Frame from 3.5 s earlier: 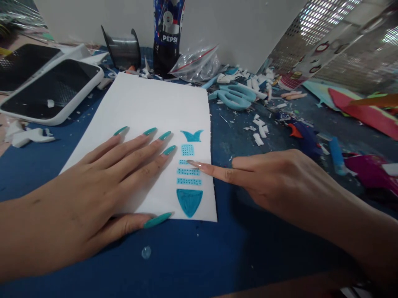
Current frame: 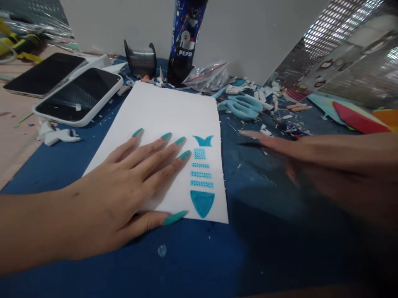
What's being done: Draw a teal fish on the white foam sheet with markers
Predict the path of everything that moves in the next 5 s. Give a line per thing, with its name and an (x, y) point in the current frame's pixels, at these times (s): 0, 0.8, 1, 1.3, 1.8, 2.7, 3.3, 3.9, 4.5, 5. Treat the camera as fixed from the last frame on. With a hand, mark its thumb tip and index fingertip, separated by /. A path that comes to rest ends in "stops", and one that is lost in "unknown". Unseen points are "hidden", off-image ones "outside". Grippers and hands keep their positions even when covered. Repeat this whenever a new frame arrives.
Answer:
thin metal craft blade: (249, 144) (200, 174) (199, 174) (198, 175) (195, 176) (207, 177) (226, 167) (203, 165) (200, 166) (199, 166)
right hand: (280, 156)/(239, 145) (240, 177)/(202, 168) (239, 177)/(203, 169) (235, 179)/(200, 171) (234, 172)/(198, 170) (247, 177)/(208, 169) (272, 161)/(222, 157) (248, 163)/(203, 158) (240, 164)/(202, 160) (241, 164)/(202, 162)

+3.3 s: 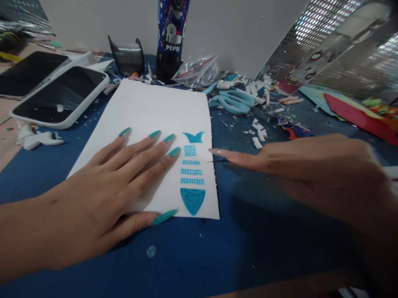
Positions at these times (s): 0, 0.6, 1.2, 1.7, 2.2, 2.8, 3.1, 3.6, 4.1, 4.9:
thin metal craft blade: (215, 162) (194, 161) (191, 163) (190, 163) (190, 163) (188, 162) (187, 163) (186, 163) (189, 164) (194, 165)
right hand: (261, 154)/(212, 153) (238, 157)/(193, 154) (231, 159)/(192, 157) (230, 159)/(193, 158) (226, 158)/(192, 157) (227, 157)/(189, 155) (223, 160)/(188, 156) (224, 158)/(187, 156) (229, 159)/(186, 156) (235, 160)/(195, 161)

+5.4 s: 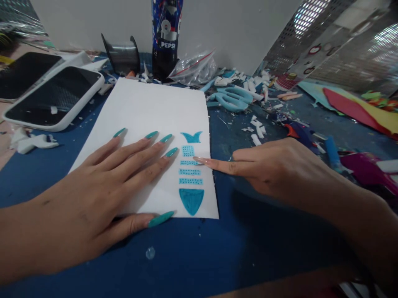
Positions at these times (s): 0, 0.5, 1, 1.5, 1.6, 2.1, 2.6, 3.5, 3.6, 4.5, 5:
thin metal craft blade: (200, 165) (215, 146) (190, 157) (188, 157) (188, 157) (186, 158) (185, 159) (188, 159) (191, 160) (222, 134) (195, 154)
right hand: (246, 161)/(199, 159) (254, 142)/(216, 136) (229, 153)/(190, 151) (231, 150)/(188, 149) (231, 150)/(189, 150) (225, 151)/(187, 153) (217, 153)/(186, 153) (224, 151)/(190, 154) (227, 152)/(193, 155) (248, 137)/(210, 131) (231, 146)/(193, 150)

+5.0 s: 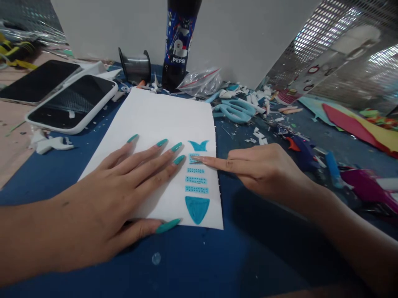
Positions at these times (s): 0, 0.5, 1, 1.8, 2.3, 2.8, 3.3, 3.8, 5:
thin metal craft blade: (200, 163) (199, 164) (198, 163) (193, 164) (193, 163) (194, 164) (200, 165) (228, 132) (197, 156)
left hand: (157, 214)/(184, 167) (157, 214)/(184, 167) (163, 216)/(184, 166) (156, 217)/(184, 169) (163, 217)/(183, 165) (163, 218)/(183, 165) (164, 219)/(183, 165) (158, 219)/(186, 168) (158, 222)/(187, 170)
right hand: (235, 157)/(198, 158) (235, 159)/(199, 159) (240, 157)/(198, 156) (228, 157)/(195, 158) (223, 161)/(191, 157) (226, 160)/(191, 157) (241, 158)/(201, 159) (251, 140)/(216, 132) (235, 156)/(196, 151)

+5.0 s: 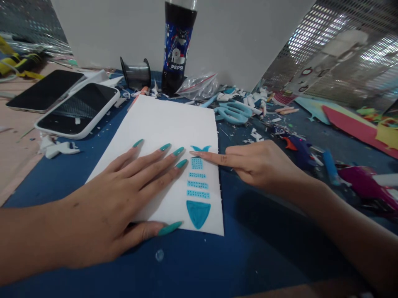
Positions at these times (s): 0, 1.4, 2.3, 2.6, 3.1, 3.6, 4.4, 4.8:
thin metal craft blade: (197, 157) (195, 160) (194, 159) (195, 159) (200, 159) (221, 142) (194, 159) (197, 159)
right hand: (233, 156)/(195, 153) (225, 154)/(194, 154) (229, 155)/(195, 154) (233, 155)/(197, 155) (237, 153)/(201, 155) (251, 142)/(214, 141) (230, 153)/(194, 152) (236, 154)/(200, 154)

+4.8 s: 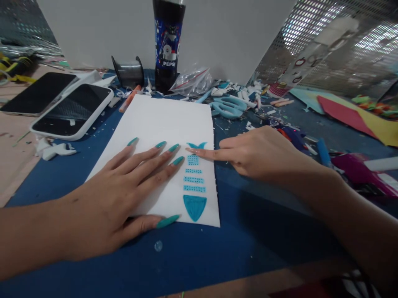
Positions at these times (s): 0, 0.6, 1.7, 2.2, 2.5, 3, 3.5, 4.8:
thin metal craft blade: (193, 154) (204, 155) (191, 162) (190, 161) (193, 161) (201, 155) (191, 164) (188, 165)
right hand: (230, 147)/(196, 149) (241, 148)/(200, 147) (223, 157)/(189, 154) (225, 155)/(190, 154) (227, 154)/(194, 154) (243, 152)/(198, 147) (230, 157)/(189, 156) (223, 160)/(186, 156)

